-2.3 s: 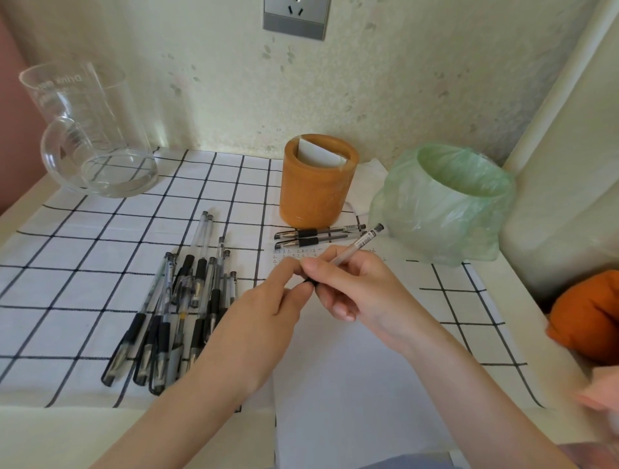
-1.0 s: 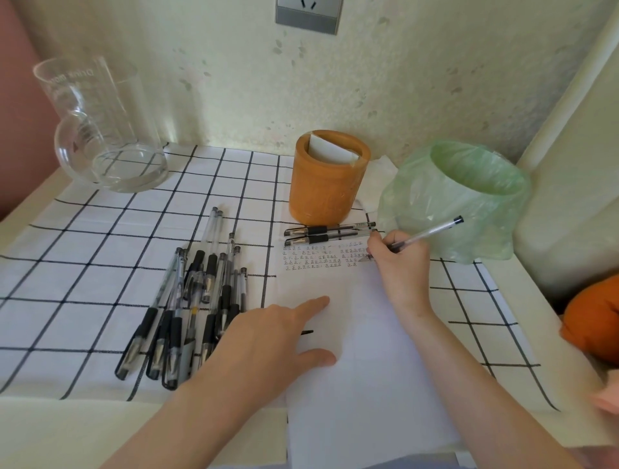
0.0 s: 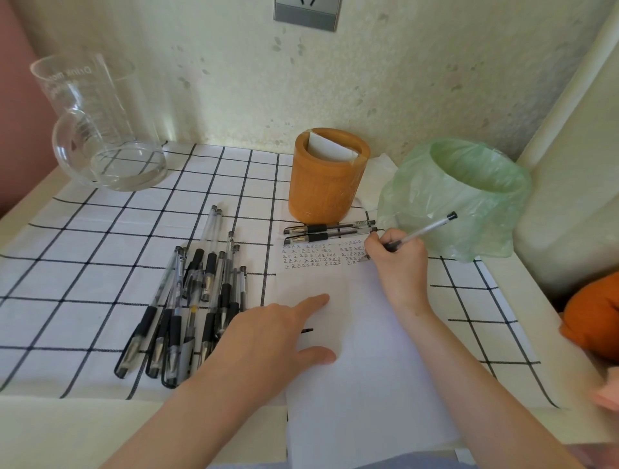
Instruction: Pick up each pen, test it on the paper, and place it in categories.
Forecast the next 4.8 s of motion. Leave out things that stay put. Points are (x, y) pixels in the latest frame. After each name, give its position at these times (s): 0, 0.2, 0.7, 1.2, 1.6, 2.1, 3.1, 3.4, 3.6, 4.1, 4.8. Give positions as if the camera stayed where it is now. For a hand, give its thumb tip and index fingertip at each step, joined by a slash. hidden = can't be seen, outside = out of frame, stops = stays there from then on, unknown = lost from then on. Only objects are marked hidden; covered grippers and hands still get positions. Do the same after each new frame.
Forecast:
clear gel pen with black grip: (410, 237) (410, 237) (410, 237) (409, 236) (409, 236) (409, 230) (397, 264) (358, 273) (351, 261) (341, 266) (332, 223)
left hand: (339, 342)/(337, 279) (339, 342)/(337, 280) (339, 342)/(337, 280) (339, 342)/(338, 280) (340, 342)/(338, 279) (338, 343)/(335, 280) (335, 290)/(311, 213) (331, 296)/(333, 273) (326, 279)/(323, 293) (303, 279)/(323, 284) (281, 300)/(237, 303)
right hand: (371, 237)/(383, 257) (370, 240)/(380, 256) (372, 239)/(383, 256) (370, 240)/(378, 258) (371, 239)/(386, 256) (367, 239)/(384, 254) (358, 249)/(388, 273) (337, 268)/(345, 279) (348, 253)/(327, 266) (337, 260)/(319, 271) (334, 233)/(321, 230)

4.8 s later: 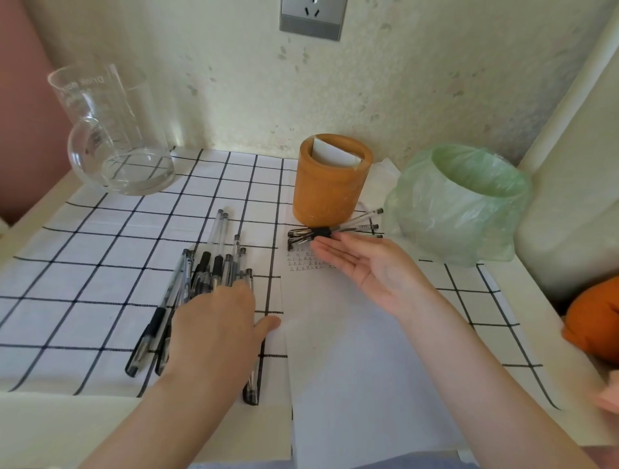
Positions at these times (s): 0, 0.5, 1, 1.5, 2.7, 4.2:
clear gel pen with black grip: (251, 334) (257, 333) (314, 273) (357, 260) (421, 245) (418, 245)
left hand: (286, 302)/(243, 304) (274, 287)/(254, 288) (322, 288)/(302, 291) (335, 280)/(345, 295) (343, 344)/(332, 274) (340, 345)/(331, 277)
right hand: (338, 236)/(325, 234) (331, 252)/(317, 244) (301, 252)/(296, 284) (316, 260)/(334, 273) (384, 241)/(393, 261) (382, 244)/(394, 260)

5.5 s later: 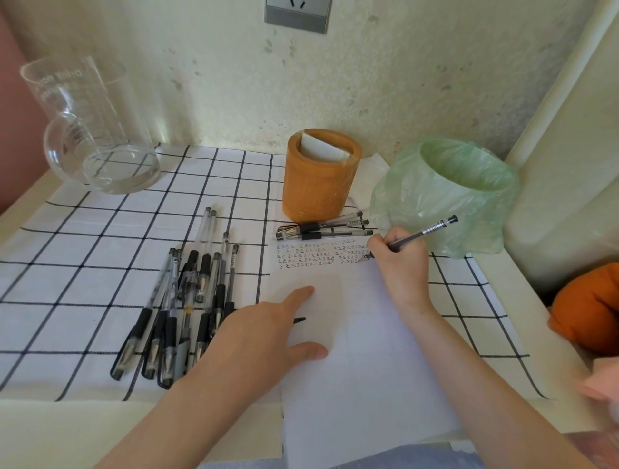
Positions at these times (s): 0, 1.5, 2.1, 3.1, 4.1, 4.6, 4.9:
clear gel pen with black grip: (408, 239) (348, 256) (326, 259) (321, 234) stops
clear gel pen with black grip: (230, 297) (230, 297) (230, 297) (257, 283) (335, 256) (398, 237) (410, 236)
left hand: (332, 338)/(320, 272) (315, 279)/(311, 270) (324, 280)/(305, 284) (261, 271)/(246, 279) (320, 267)/(329, 291) (334, 287)/(326, 287) (347, 341)/(341, 285)
right hand: (374, 239)/(383, 253) (324, 252)/(333, 265) (313, 248)/(308, 275) (324, 243)/(306, 251) (331, 236)/(320, 258) (374, 216)/(378, 227) (366, 219)/(373, 238)

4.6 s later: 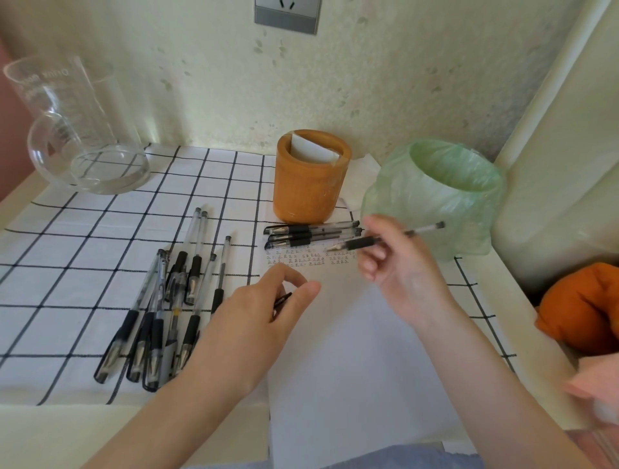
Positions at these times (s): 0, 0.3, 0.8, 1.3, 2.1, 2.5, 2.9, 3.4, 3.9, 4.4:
clear gel pen with black grip: (385, 238) (398, 237) stops
left hand: (320, 289)/(313, 288) (335, 342)/(330, 286) (327, 348)/(321, 283) stops
right hand: (362, 217)/(366, 228) (355, 219)/(362, 239) (367, 237)/(377, 253) (365, 237)/(374, 256) (367, 237)/(378, 252) (365, 241)/(377, 254) (366, 240)/(378, 253) (364, 239)/(374, 254) (363, 241)/(374, 254) (366, 242)/(379, 253)

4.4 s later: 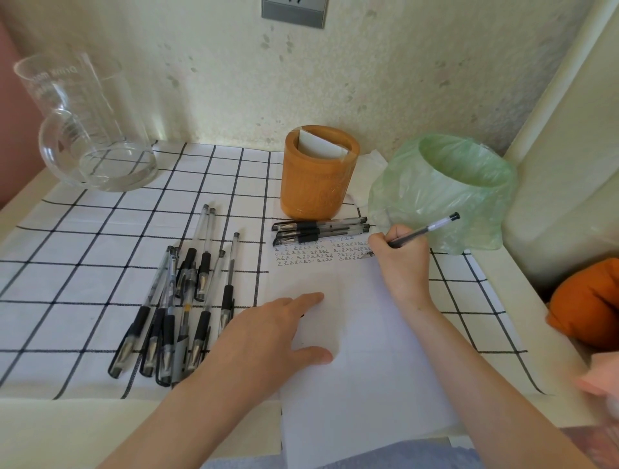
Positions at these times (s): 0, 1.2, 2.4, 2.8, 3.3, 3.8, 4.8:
clear gel pen with black grip: (410, 236) (361, 251) (328, 254) (321, 245) (323, 259) (330, 244) (331, 247)
clear gel pen with black grip: (229, 282) (229, 282) (229, 282) (229, 282) (240, 269) (280, 266) (317, 273)
left hand: (337, 346)/(331, 280) (319, 286)/(294, 214) (280, 260)/(254, 286) (249, 279)/(217, 281) (236, 283)/(228, 274) (281, 275)/(275, 277) (309, 286)/(320, 291)
right hand: (374, 238)/(388, 249) (333, 235)/(332, 260) (316, 247)/(309, 267) (340, 234)/(323, 243) (337, 245)/(322, 254) (343, 236)/(326, 243) (308, 246)/(301, 264)

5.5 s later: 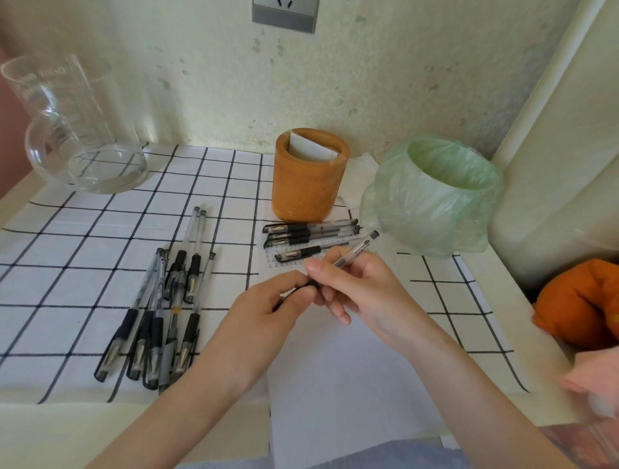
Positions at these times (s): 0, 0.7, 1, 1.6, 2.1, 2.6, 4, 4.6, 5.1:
clear gel pen with black grip: (327, 272) (402, 226) (403, 234) (404, 238) (403, 238) (404, 238) (403, 239) (404, 237) (413, 229)
left hand: (310, 281)/(324, 299) (315, 304)/(308, 285) (330, 349)/(326, 282) (327, 348)/(323, 282) (326, 348)/(322, 284) (327, 349)/(323, 283) (327, 349)/(323, 283) (325, 349)/(322, 283) (325, 335)/(318, 276)
right hand: (309, 263)/(324, 290) (386, 214)/(365, 217) (354, 225)/(371, 242) (370, 237)/(380, 250) (369, 237)/(380, 251) (371, 237)/(382, 250) (368, 241)/(381, 251) (370, 241)/(386, 249) (370, 224)/(388, 240)

